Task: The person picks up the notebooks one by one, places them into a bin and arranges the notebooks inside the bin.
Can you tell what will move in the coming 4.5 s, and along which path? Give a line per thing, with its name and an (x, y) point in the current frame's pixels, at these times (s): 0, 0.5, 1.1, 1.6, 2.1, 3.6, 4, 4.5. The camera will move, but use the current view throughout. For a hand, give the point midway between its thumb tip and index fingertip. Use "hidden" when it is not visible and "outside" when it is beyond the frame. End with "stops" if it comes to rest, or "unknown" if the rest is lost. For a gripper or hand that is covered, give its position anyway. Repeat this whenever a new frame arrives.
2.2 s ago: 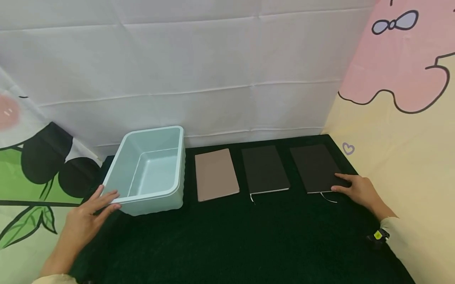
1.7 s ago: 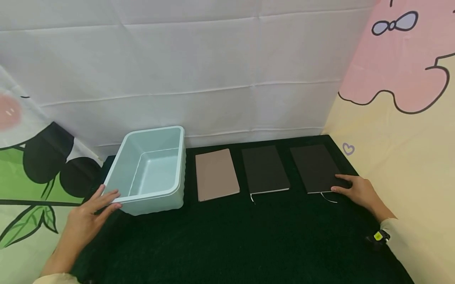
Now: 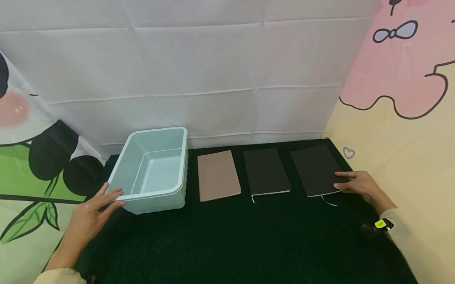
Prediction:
black notebook: (316, 170) (317, 170) (319, 166) (315, 159) (293, 151) (194, 137) (174, 139) (158, 148)
right hand: (327, 180) (328, 179) (330, 173) (326, 167) (305, 155) (206, 139) (186, 140) (166, 146)

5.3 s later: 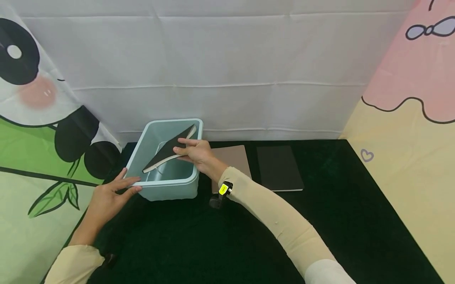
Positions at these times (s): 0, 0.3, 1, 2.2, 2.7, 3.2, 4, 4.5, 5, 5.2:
black notebook: (171, 148) (170, 152) (169, 158) (176, 165) stops
right hand: (170, 145) (169, 148) (166, 152) (216, 138) (252, 146) (275, 158) (287, 173) (284, 176) stops

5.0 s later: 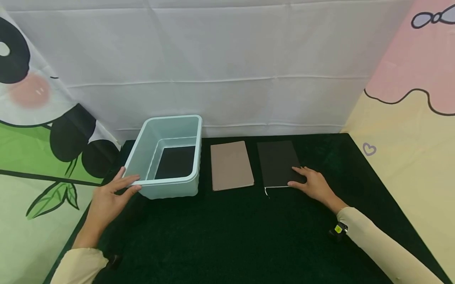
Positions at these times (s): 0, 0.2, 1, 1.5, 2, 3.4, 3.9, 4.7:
black notebook: (280, 163) (280, 163) (280, 163) (280, 164) (280, 163) (280, 156) (272, 145) (227, 129)
right hand: (284, 175) (284, 175) (285, 174) (284, 176) (283, 174) (286, 163) (280, 150) (240, 133)

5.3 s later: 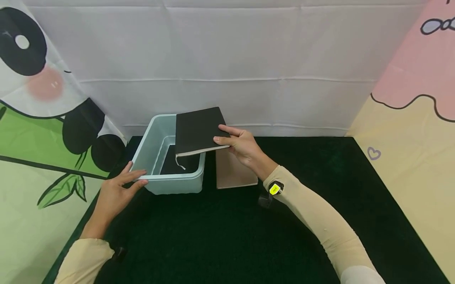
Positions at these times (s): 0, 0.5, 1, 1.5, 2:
black notebook: (201, 132) (185, 134) (180, 140) (176, 147) (178, 148)
right hand: (211, 133) (194, 134) (185, 137) (176, 141) (170, 148)

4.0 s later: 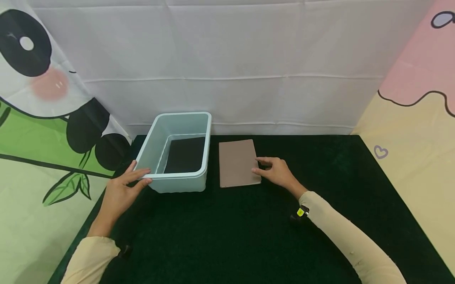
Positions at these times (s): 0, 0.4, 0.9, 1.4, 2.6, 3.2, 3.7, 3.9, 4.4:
right hand: (248, 164) (247, 169) (245, 170) (245, 171) (243, 173) (246, 169) (244, 171) (245, 171) (246, 166)

